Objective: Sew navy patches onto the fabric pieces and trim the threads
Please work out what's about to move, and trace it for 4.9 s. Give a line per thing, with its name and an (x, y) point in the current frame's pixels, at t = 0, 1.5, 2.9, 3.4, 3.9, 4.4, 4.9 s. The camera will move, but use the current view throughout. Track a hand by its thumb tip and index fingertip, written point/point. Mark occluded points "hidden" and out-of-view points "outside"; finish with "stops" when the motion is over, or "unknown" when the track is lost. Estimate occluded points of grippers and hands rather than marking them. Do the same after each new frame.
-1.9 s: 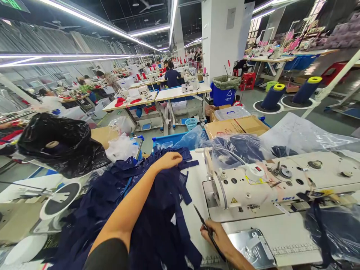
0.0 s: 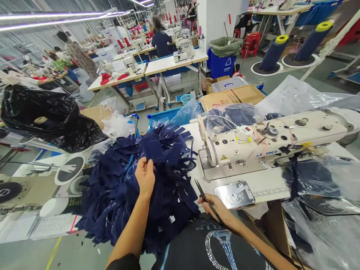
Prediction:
black-handled scissors: (206, 200) (196, 178) (201, 191) (192, 195) (185, 202) stops
bunch of navy fabric strips: (160, 165) (161, 172) (164, 176) (167, 175) (165, 178) stops
left hand: (152, 161)/(152, 161) (154, 175)/(154, 174) (161, 176)/(162, 177) (164, 176)/(166, 178) (168, 177)/(170, 177) stops
right hand: (200, 204)/(199, 206) (192, 184)/(199, 181) (199, 196)/(204, 196) (187, 191)/(184, 205) (182, 202)/(179, 214) (183, 197)/(179, 214) (182, 193)/(179, 210)

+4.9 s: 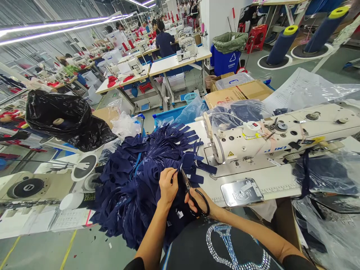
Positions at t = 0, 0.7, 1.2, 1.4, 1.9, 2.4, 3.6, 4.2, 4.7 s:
black-handled scissors: (192, 194) (201, 179) (210, 189) (215, 193) (213, 207) (193, 197) (203, 186) (202, 190) (207, 198)
bunch of navy fabric strips: (172, 173) (172, 177) (179, 164) (181, 166) (170, 172) hidden (175, 171) (177, 161) (170, 154)
left hand: (175, 172)/(178, 172) (180, 183)/(184, 184) (197, 153)/(196, 149) (198, 159)/(195, 157) (154, 178)/(160, 183) unknown
right hand: (190, 188)/(187, 204) (197, 170)/(193, 183) (205, 185)/(201, 194) (210, 191)/(206, 198) (213, 213)/(203, 218) (188, 195)/(191, 209) (194, 187)/(202, 191) (195, 195)/(202, 195) (201, 204)/(206, 202)

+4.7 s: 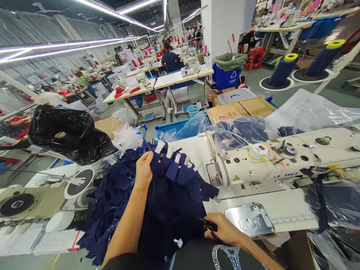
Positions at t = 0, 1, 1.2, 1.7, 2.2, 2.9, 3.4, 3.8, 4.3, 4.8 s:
black-handled scissors: (210, 226) (195, 204) (197, 215) (194, 215) (195, 198) (195, 195) (197, 194) (193, 189) (195, 187) (196, 186)
bunch of navy fabric strips: (172, 173) (166, 190) (165, 191) (168, 191) (171, 193) (171, 196) (171, 192) stops
left hand: (155, 148)/(157, 153) (151, 165)/(153, 167) (151, 169)/(154, 169) (159, 173)/(160, 175) (166, 180)/(166, 180) (171, 186)/(172, 189) (174, 187)/(176, 186) (178, 189)/(181, 188) stops
right hand: (204, 233)/(209, 231) (190, 213)/(199, 204) (192, 224)/(201, 211) (188, 225)/(199, 212) (189, 207)/(200, 201) (188, 202)/(199, 196) (190, 204)/(199, 198) (191, 199)/(200, 193) (192, 194)/(200, 191) (191, 191)/(200, 192)

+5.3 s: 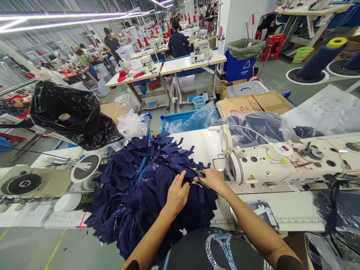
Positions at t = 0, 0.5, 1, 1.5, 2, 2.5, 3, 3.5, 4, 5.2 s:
black-handled scissors: (199, 174) (198, 173) (197, 179) (197, 183) (204, 188) (220, 206) (204, 195) (190, 198) (189, 188) (184, 197)
bunch of navy fabric strips: (174, 180) (174, 178) (166, 167) (172, 161) (161, 158) (158, 176) (150, 179) (143, 172) hidden (138, 174)
left hand: (188, 186)/(189, 185) (188, 187)/(190, 185) (166, 137)/(167, 137) (164, 137)/(161, 136) (141, 122)/(145, 121) (122, 190)/(122, 184) (110, 199)/(107, 193) (85, 186)/(91, 173) unknown
right hand: (194, 177)/(202, 178) (195, 178)/(202, 181) (195, 182)/(200, 185) (195, 186)/(198, 186) (194, 192)/(203, 194) (212, 206)/(214, 208) (199, 182)/(194, 201) (185, 182)/(180, 205) (185, 171)/(177, 188) (184, 177)/(175, 194)

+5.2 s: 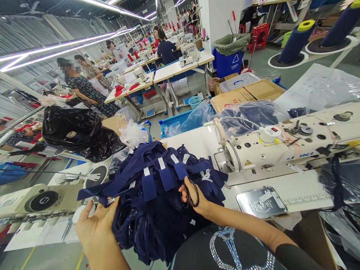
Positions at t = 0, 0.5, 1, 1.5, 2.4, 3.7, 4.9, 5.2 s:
black-handled scissors: (188, 191) (186, 191) (182, 191) (174, 206) (178, 206) (182, 210) (180, 193) (183, 191)
bunch of navy fabric strips: (143, 176) (141, 175) (139, 175) (138, 178) (144, 182) (157, 175) (159, 183) (162, 182)
right hand: (186, 173)/(180, 191) (182, 175)/(177, 198) (177, 175)/(175, 195) (167, 184)/(164, 213) (171, 195)/(168, 220) (177, 199)/(176, 222) (172, 180)/(174, 201) (177, 182)/(179, 200)

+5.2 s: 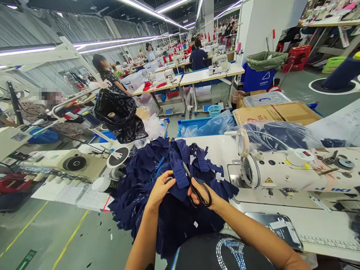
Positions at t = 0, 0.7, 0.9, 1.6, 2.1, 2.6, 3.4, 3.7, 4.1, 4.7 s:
black-handled scissors: (195, 187) (200, 186) (198, 193) (196, 193) (210, 200) (211, 193) (240, 218) (249, 222) (248, 214) (247, 211)
bunch of navy fabric strips: (177, 174) (178, 175) (179, 176) (180, 176) (186, 171) (183, 171) (188, 176) (192, 176) (190, 172) (189, 169)
left hand: (178, 180)/(177, 174) (179, 180)/(177, 172) (181, 183)/(181, 171) (178, 182)/(180, 172) (194, 164)/(194, 155) (176, 160)/(173, 154) (195, 163)/(191, 154) (188, 159)/(188, 152) (184, 150)/(187, 144) (190, 149)/(190, 150)
right hand: (192, 177)/(189, 195) (193, 180)/(192, 193) (190, 192)/(194, 203) (187, 193)/(193, 202) (203, 201)/(205, 207) (205, 194)/(206, 204) (232, 219)/(242, 224) (241, 222)/(250, 230) (242, 214)/(248, 222) (241, 212)/(248, 221)

